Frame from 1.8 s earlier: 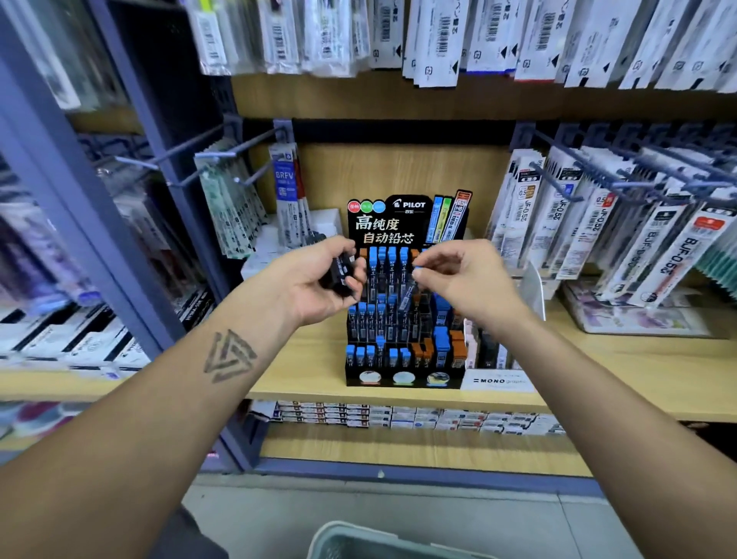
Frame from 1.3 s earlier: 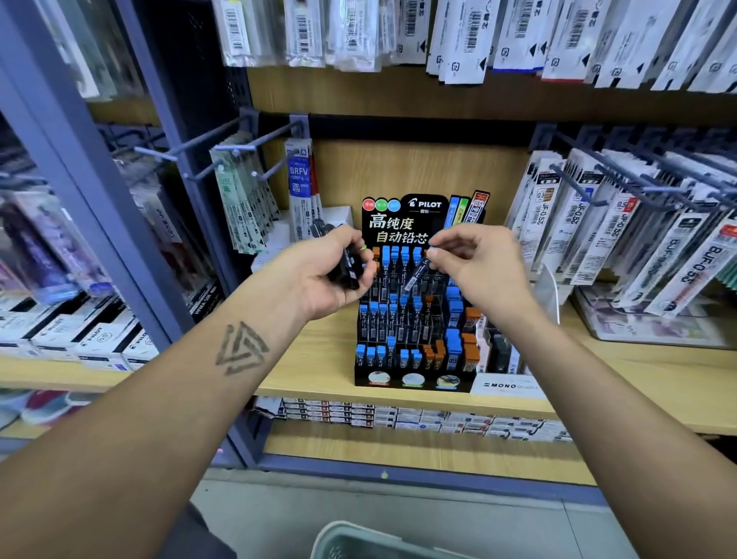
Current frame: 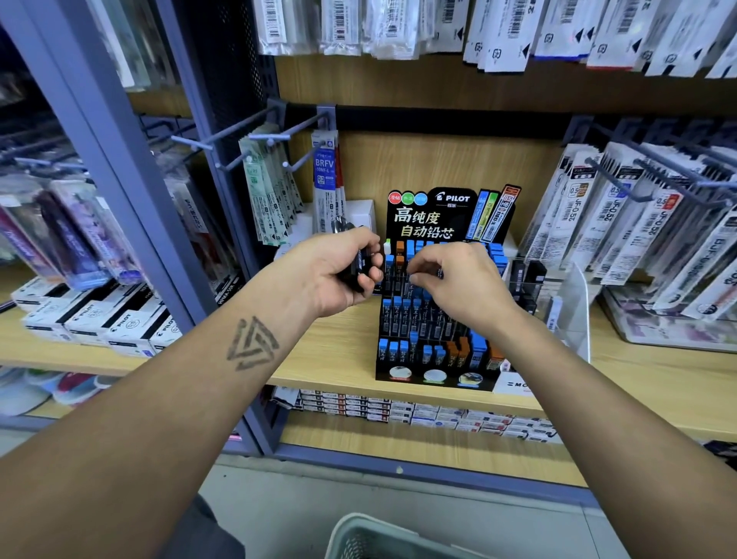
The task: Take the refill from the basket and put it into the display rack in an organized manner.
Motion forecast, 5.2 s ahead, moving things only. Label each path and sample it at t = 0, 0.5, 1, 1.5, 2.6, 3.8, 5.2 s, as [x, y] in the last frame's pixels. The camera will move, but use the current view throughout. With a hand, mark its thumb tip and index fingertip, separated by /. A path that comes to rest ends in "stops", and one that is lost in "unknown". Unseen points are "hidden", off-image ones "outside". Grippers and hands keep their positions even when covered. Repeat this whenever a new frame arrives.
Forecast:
bunch of dark lead refill cases: [356, 264] [372, 271] [396, 261] [367, 254] [368, 256] [513, 301] [494, 288]
blue-capped lead refill case: [408, 286] [427, 272] hidden hidden hidden hidden hidden
black lead refill case: hidden hidden hidden hidden hidden [593, 282] [570, 272]
left hand: [380, 247]/[377, 250] [398, 259]/[396, 259] [427, 249]/[424, 245] [393, 243]/[389, 241] [393, 245]/[388, 245] [556, 294]/[557, 298] [521, 269]/[526, 278]
right hand: [413, 275]/[407, 271] [435, 255]/[427, 255] [480, 264]/[471, 260] [409, 285]/[402, 285] [406, 283]/[413, 287] [580, 286]/[577, 267] [560, 264]/[559, 255]

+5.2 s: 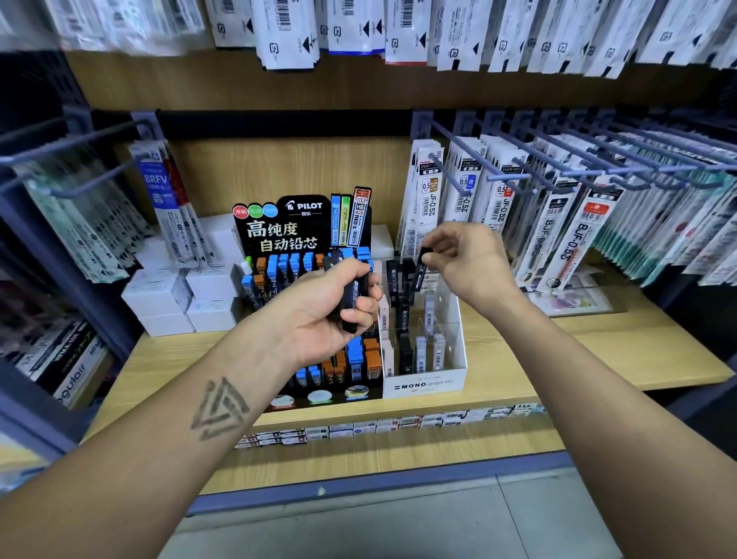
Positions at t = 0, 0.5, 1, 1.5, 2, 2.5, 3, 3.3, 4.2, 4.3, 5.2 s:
bunch of dark lead refill cases: [349, 299] [349, 298] [354, 305] [356, 307] [346, 300] [347, 310] [350, 301] [352, 301] [355, 303] [356, 306] [371, 339]
black lead refill case: [420, 270] [411, 308] [409, 313] hidden hidden hidden hidden hidden hidden hidden hidden
black lead refill case: hidden hidden hidden hidden hidden [394, 286] [402, 278] [438, 270] [416, 314] [415, 316] hidden
left hand: [374, 274]/[377, 283] [376, 275]/[378, 285] [379, 284]/[381, 295] [369, 275]/[389, 283] [345, 266]/[380, 279] [374, 290]/[381, 297] [382, 290]/[385, 293] [374, 279]/[374, 282] [378, 284]/[377, 286] [380, 286]/[379, 289] [410, 323]/[413, 324]
right hand: [424, 259]/[421, 250] [413, 297]/[406, 288] [418, 274]/[412, 270] [367, 343]/[361, 281] [366, 322]/[350, 280] [397, 289]/[383, 282] [421, 283]/[412, 271] [463, 261]/[448, 253] [425, 297]/[413, 295] [426, 295]/[413, 294] [406, 291]/[406, 277]

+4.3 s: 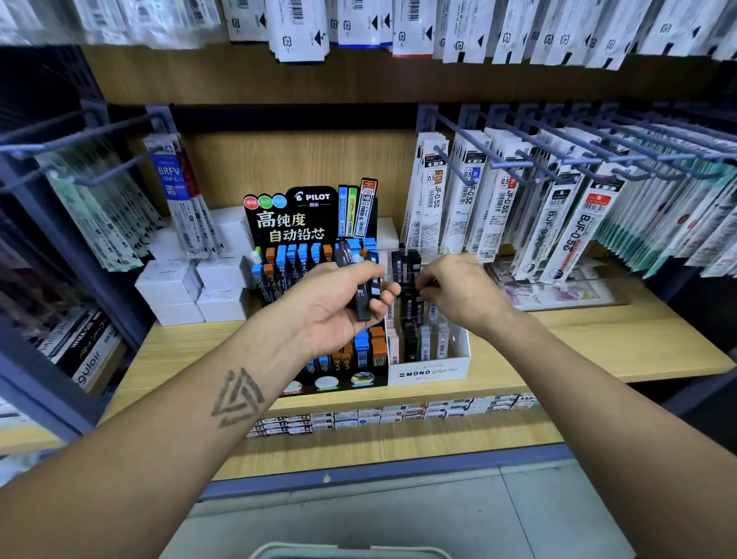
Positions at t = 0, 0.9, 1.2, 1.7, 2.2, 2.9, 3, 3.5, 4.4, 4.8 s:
bunch of dark lead refill cases: [363, 293] [377, 325] [374, 309] [371, 299] [361, 302] [377, 299] [384, 306] [381, 292] [229, 280] [252, 271]
black lead refill case: hidden [409, 292] [416, 278] [414, 275] [423, 301] hidden hidden hidden hidden hidden
orange-capped lead refill case: hidden hidden hidden hidden hidden hidden hidden [421, 282] [325, 288] [333, 291]
pale blue lead refill case: hidden hidden hidden hidden hidden [389, 289] [398, 292] [394, 277] [247, 261] [266, 257]
left hand: [386, 273]/[385, 277] [415, 310]/[417, 312] [409, 299]/[406, 299] [399, 285]/[398, 292] [390, 283]/[395, 290] [414, 302]/[420, 306] [421, 309]/[429, 308] [404, 301]/[407, 308] [262, 285]/[271, 288] [281, 283]/[291, 284]
right hand: [430, 285]/[418, 284] [411, 280]/[411, 266] [415, 276]/[415, 269] [437, 262]/[436, 252] [428, 281]/[423, 273] [406, 275]/[401, 271] [405, 285]/[399, 274] [431, 275]/[425, 263] [350, 258]/[345, 254] [347, 259]/[340, 257]

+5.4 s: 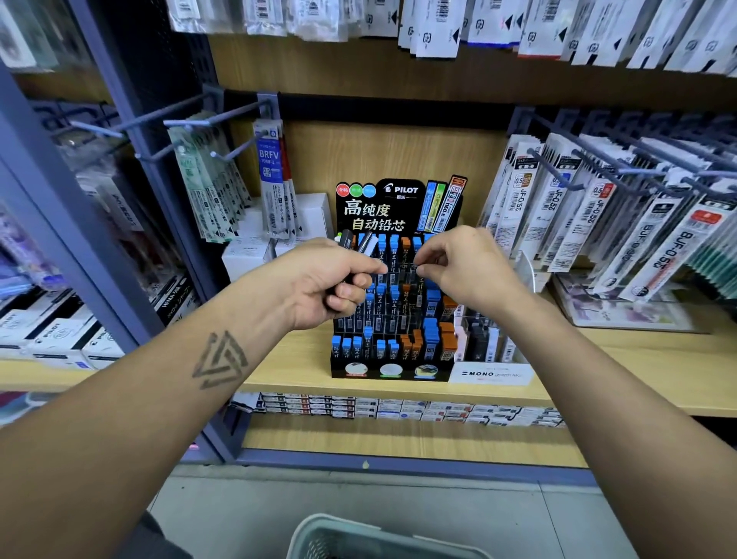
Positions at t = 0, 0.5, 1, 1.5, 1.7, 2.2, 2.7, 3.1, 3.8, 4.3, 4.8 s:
bunch of dark lead refill cases: [354, 256] [354, 256] [368, 270] [425, 290] [455, 286] [483, 273] [466, 262] [457, 263] [472, 295] [448, 277] [440, 272]
orange-capped lead refill case: [420, 288] [411, 301] [416, 303] hidden hidden hidden hidden hidden hidden hidden hidden
pale blue lead refill case: [368, 246] [369, 246] [383, 250] [464, 285] [494, 281] [517, 278] [528, 272] [507, 300] hidden hidden [515, 307]
black lead refill case: hidden hidden hidden hidden hidden hidden hidden hidden [498, 293] [498, 294] [546, 277]
left hand: [378, 269]/[385, 273] [378, 270]/[385, 273] [391, 277]/[399, 277] [466, 300]/[471, 305] [492, 298]/[493, 300] [508, 277]/[498, 286] [494, 274]/[488, 275] [485, 280]/[485, 280] [506, 310]/[505, 307] [488, 286]/[483, 293] [464, 256]/[476, 262]
right hand: [418, 267]/[413, 262] [414, 282]/[407, 281] [441, 254]/[429, 253] [488, 277]/[479, 260] [516, 279]/[507, 258] [527, 285]/[517, 276] [556, 268]/[548, 256] [522, 287]/[513, 278] [501, 277]/[494, 280] [516, 305]/[510, 287] [552, 266]/[552, 248]

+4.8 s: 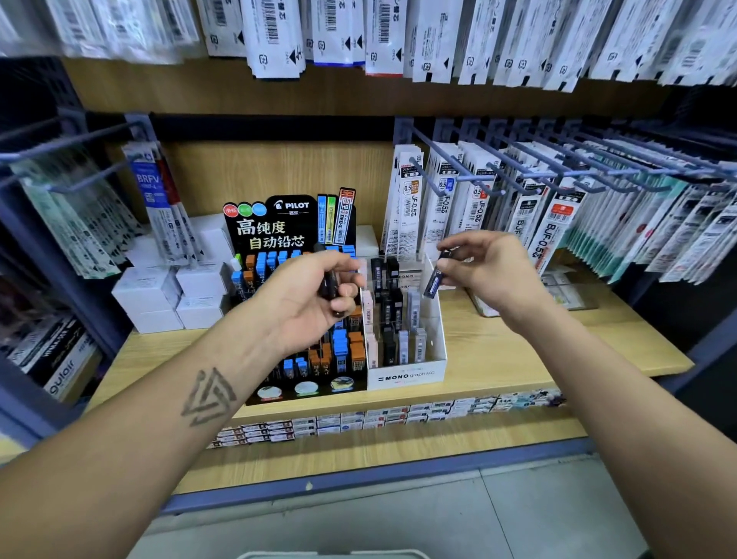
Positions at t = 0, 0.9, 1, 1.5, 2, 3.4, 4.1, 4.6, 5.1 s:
bunch of dark lead refill cases: [330, 285] [314, 273] [314, 273] [342, 291] [354, 297] hidden hidden hidden hidden
black lead refill case: [436, 277] [383, 267] [384, 272] hidden hidden hidden hidden hidden hidden
black lead refill case: hidden hidden hidden hidden [380, 279] [377, 288] [414, 251] [421, 270] [420, 270]
left hand: [352, 266]/[363, 271] [334, 265]/[341, 261] [334, 266]/[342, 262] [359, 297]/[373, 292] [374, 305]/[384, 306] [374, 295]/[393, 292] [361, 261]/[366, 261] [365, 270]/[370, 267] [361, 270]/[368, 268]
right hand: [440, 266]/[438, 249] [379, 255]/[377, 248] [380, 258]/[376, 252] [369, 259]/[365, 256] [379, 290]/[372, 273] [391, 285]/[386, 260] [422, 248]/[417, 229] [425, 266]/[418, 255] [427, 262]/[415, 253]

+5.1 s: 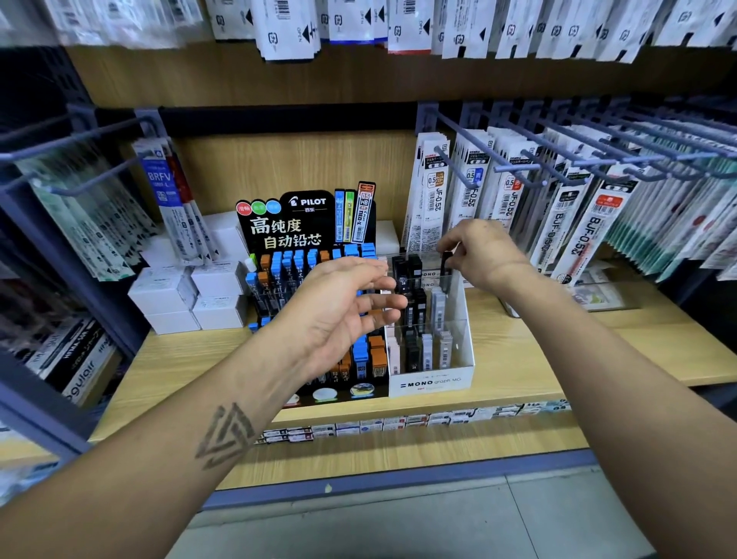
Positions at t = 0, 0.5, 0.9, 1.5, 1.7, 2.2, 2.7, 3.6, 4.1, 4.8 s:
left hand: [383, 272]/[390, 269] [380, 271]/[384, 272] [366, 269]/[372, 271] [334, 376]/[352, 371] [321, 488]/[334, 503] outside outside outside outside outside
right hand: [453, 260]/[440, 250] [450, 255]/[440, 252] [452, 253]/[438, 249] [384, 361]/[360, 359] [361, 485]/[347, 490] outside outside outside outside outside

